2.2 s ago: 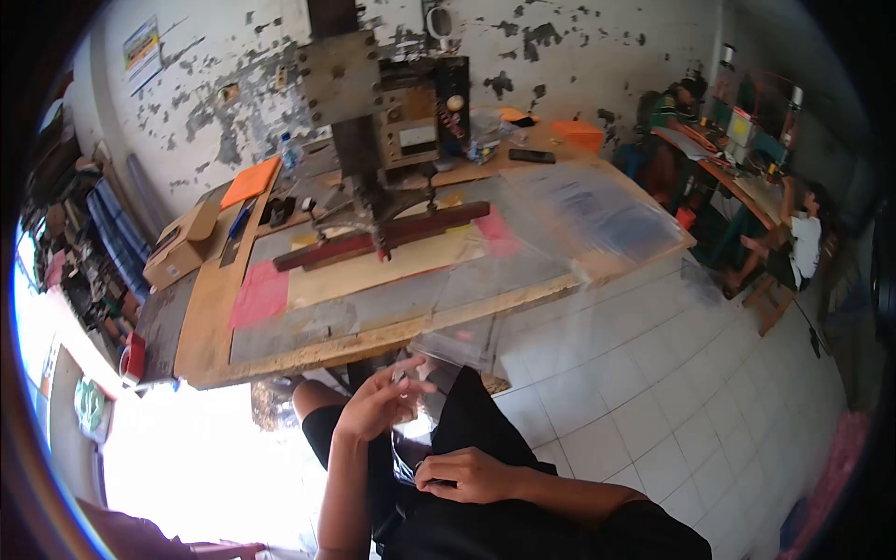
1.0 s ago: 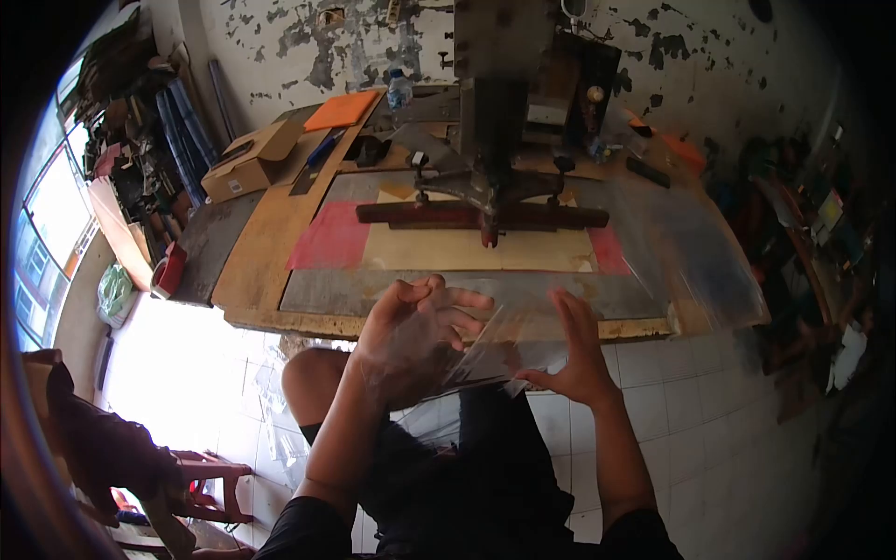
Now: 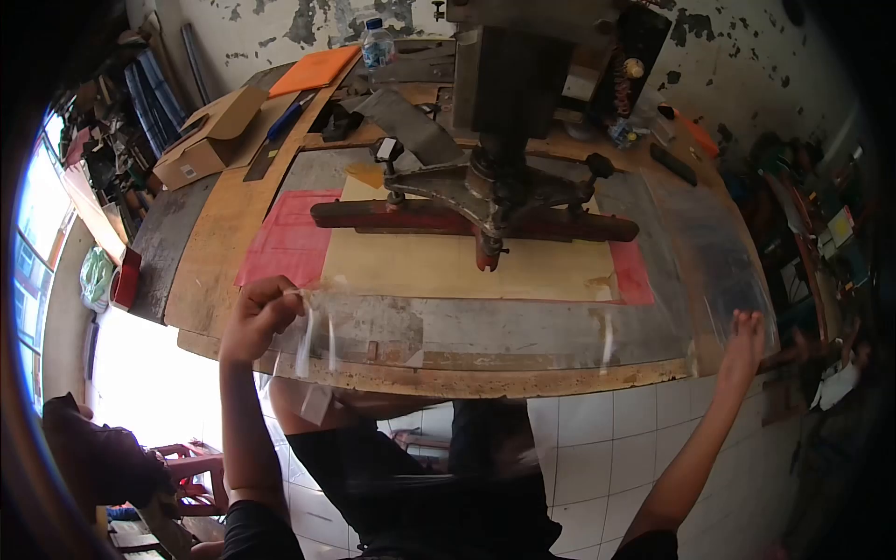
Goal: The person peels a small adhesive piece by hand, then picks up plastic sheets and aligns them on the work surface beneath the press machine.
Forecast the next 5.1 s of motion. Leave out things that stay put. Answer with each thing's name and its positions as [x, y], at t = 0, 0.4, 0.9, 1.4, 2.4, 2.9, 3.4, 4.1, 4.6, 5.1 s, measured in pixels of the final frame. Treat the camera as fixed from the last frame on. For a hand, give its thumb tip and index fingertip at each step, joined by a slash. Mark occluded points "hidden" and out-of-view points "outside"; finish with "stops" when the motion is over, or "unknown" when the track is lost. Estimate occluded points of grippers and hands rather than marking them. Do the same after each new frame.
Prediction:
clear plastic sheet: [490, 385] [475, 341] [476, 345] [472, 322] [461, 317] [435, 311] [426, 316] [457, 313] stops
left hand: [290, 294]/[298, 304] [299, 270]/[287, 258] [285, 283]/[271, 276] [285, 230]/[267, 226] [272, 241]/[253, 236] [268, 226]/[247, 233] [270, 237]/[258, 232] stops
right hand: [751, 317]/[749, 311] [699, 269]/[701, 266] [703, 291]/[708, 290] [704, 260]/[696, 256] [650, 258]/[654, 248] stops

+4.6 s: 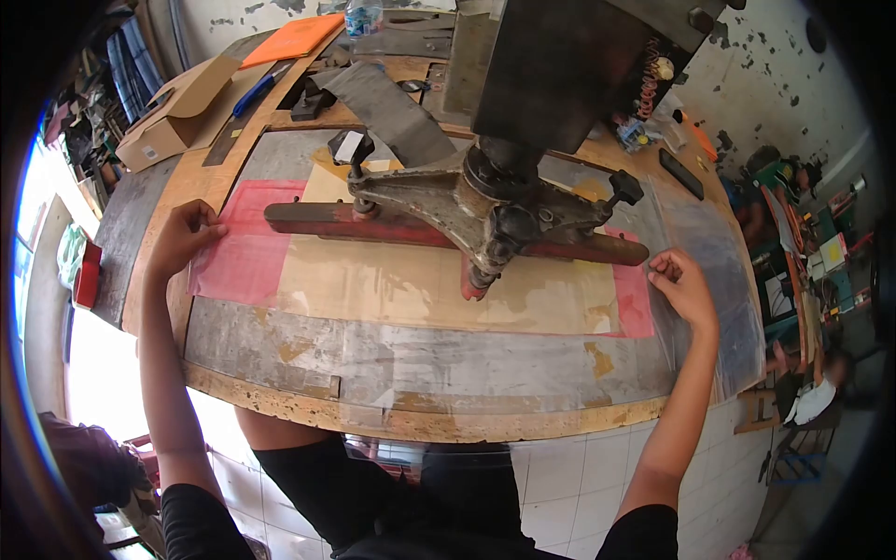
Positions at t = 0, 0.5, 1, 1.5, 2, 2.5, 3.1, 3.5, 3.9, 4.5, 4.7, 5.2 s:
clear plastic sheet: [434, 340] [432, 340] [432, 343] [425, 345] [410, 343] [406, 341] [411, 341] [412, 341] [410, 341] [419, 334] [405, 343] [408, 342]
left hand: [223, 230]/[210, 227] [223, 231]/[212, 229] [224, 231]/[214, 228] [224, 231]/[215, 229] [224, 231]/[213, 227] [223, 231]/[211, 226] [225, 230]/[214, 227] [226, 228]/[214, 228] [225, 227]/[214, 228] [207, 192]/[198, 163] [219, 195]/[215, 158] [209, 196]/[210, 148]

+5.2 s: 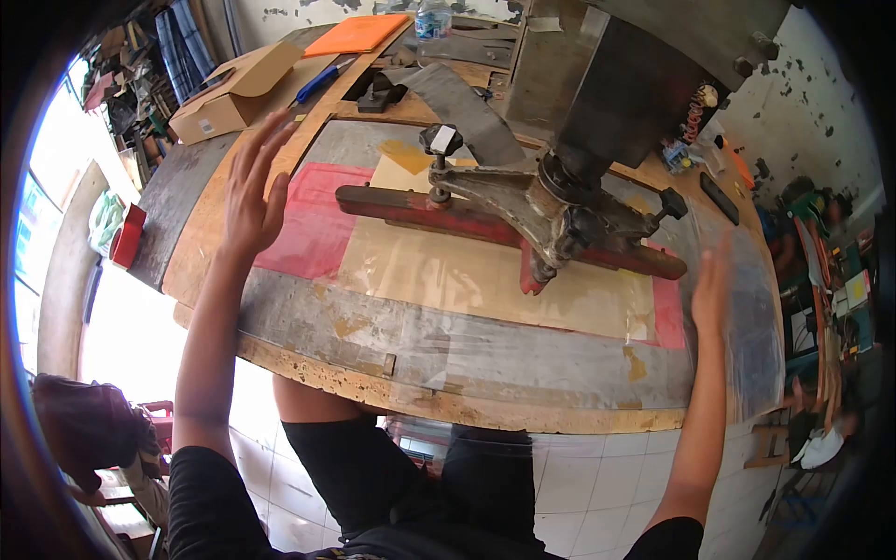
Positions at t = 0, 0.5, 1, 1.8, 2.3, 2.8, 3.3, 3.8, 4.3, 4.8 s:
clear plastic sheet: [465, 328] [467, 325] [471, 306] stops
left hand: [284, 169]/[291, 123] [466, 379]/[479, 348] [467, 349]/[498, 310] unknown
right hand: [703, 256]/[717, 231] [537, 439]/[529, 382] [526, 365]/[524, 339] [561, 298]/[561, 268] [562, 324]/[562, 296] [513, 435]/[476, 352] [524, 444]/[481, 379] [509, 437]/[465, 360] [507, 430]/[465, 355] [502, 424]/[464, 348]

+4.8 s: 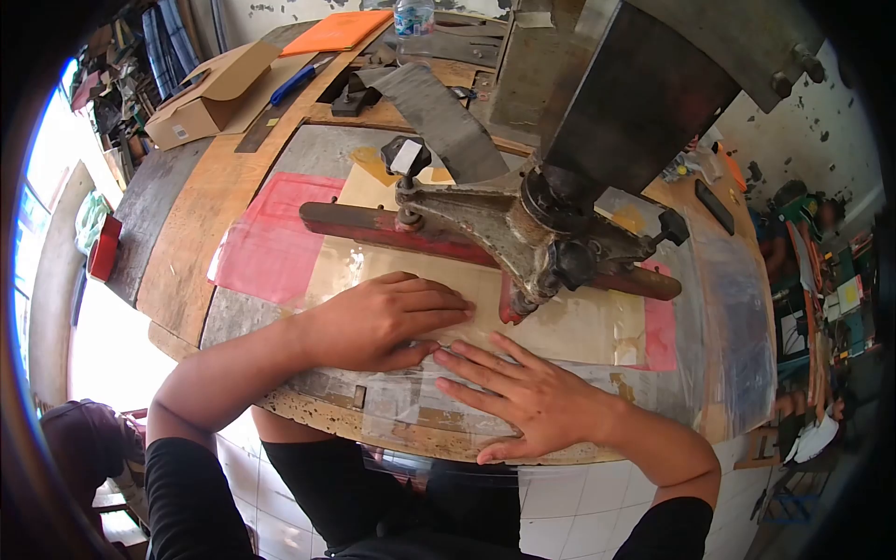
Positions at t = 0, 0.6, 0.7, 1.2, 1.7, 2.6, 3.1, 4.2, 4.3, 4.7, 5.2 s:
left hand: [424, 349]/[467, 315] [426, 349]/[463, 320] [429, 349]/[461, 324] [424, 349]/[461, 323] [427, 347]/[461, 320] [429, 349]/[471, 312] [426, 351]/[470, 300] [427, 349]/[459, 326] [425, 349]/[458, 327] [426, 349]/[466, 323] [424, 347]/[457, 333]

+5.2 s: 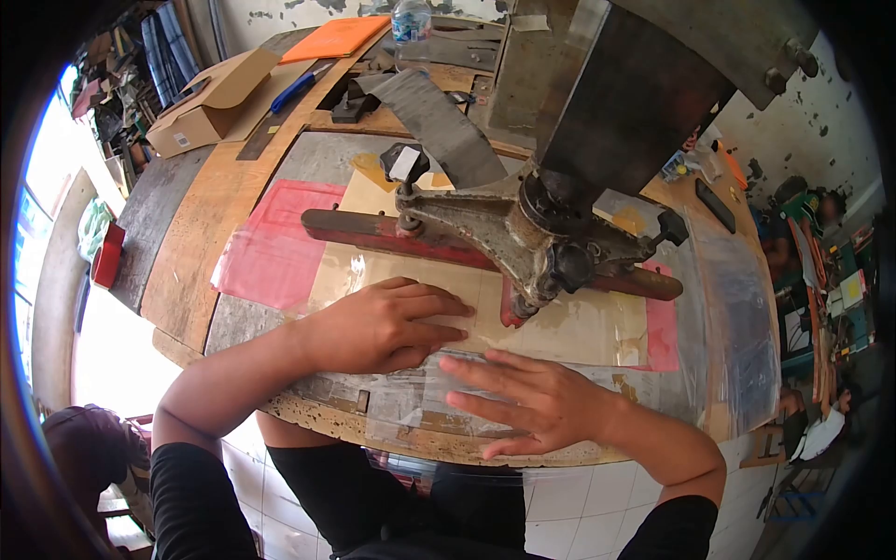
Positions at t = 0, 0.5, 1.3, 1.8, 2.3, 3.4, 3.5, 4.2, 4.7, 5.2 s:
right hand: [484, 458]/[446, 396] [489, 465]/[450, 397] [474, 453]/[436, 398] [491, 463]/[465, 417] [475, 459]/[438, 395] [474, 454]/[439, 377] stops

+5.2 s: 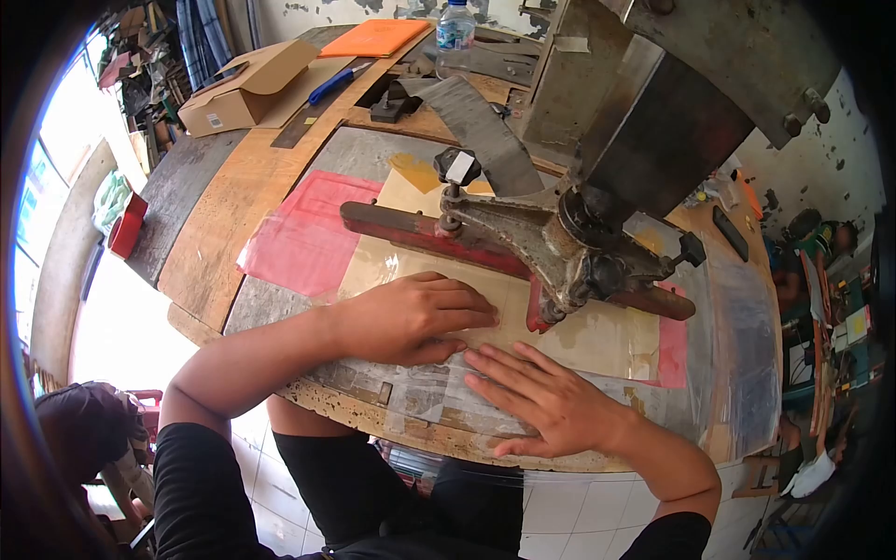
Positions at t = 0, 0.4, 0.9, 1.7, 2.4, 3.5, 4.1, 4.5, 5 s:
left hand: [455, 347]/[489, 325] [454, 348]/[485, 326] [459, 348]/[487, 327] [455, 346]/[484, 331] [458, 339]/[484, 321] [461, 341]/[480, 321] [465, 363]/[504, 342] [465, 376]/[512, 356] [465, 378]/[519, 356]

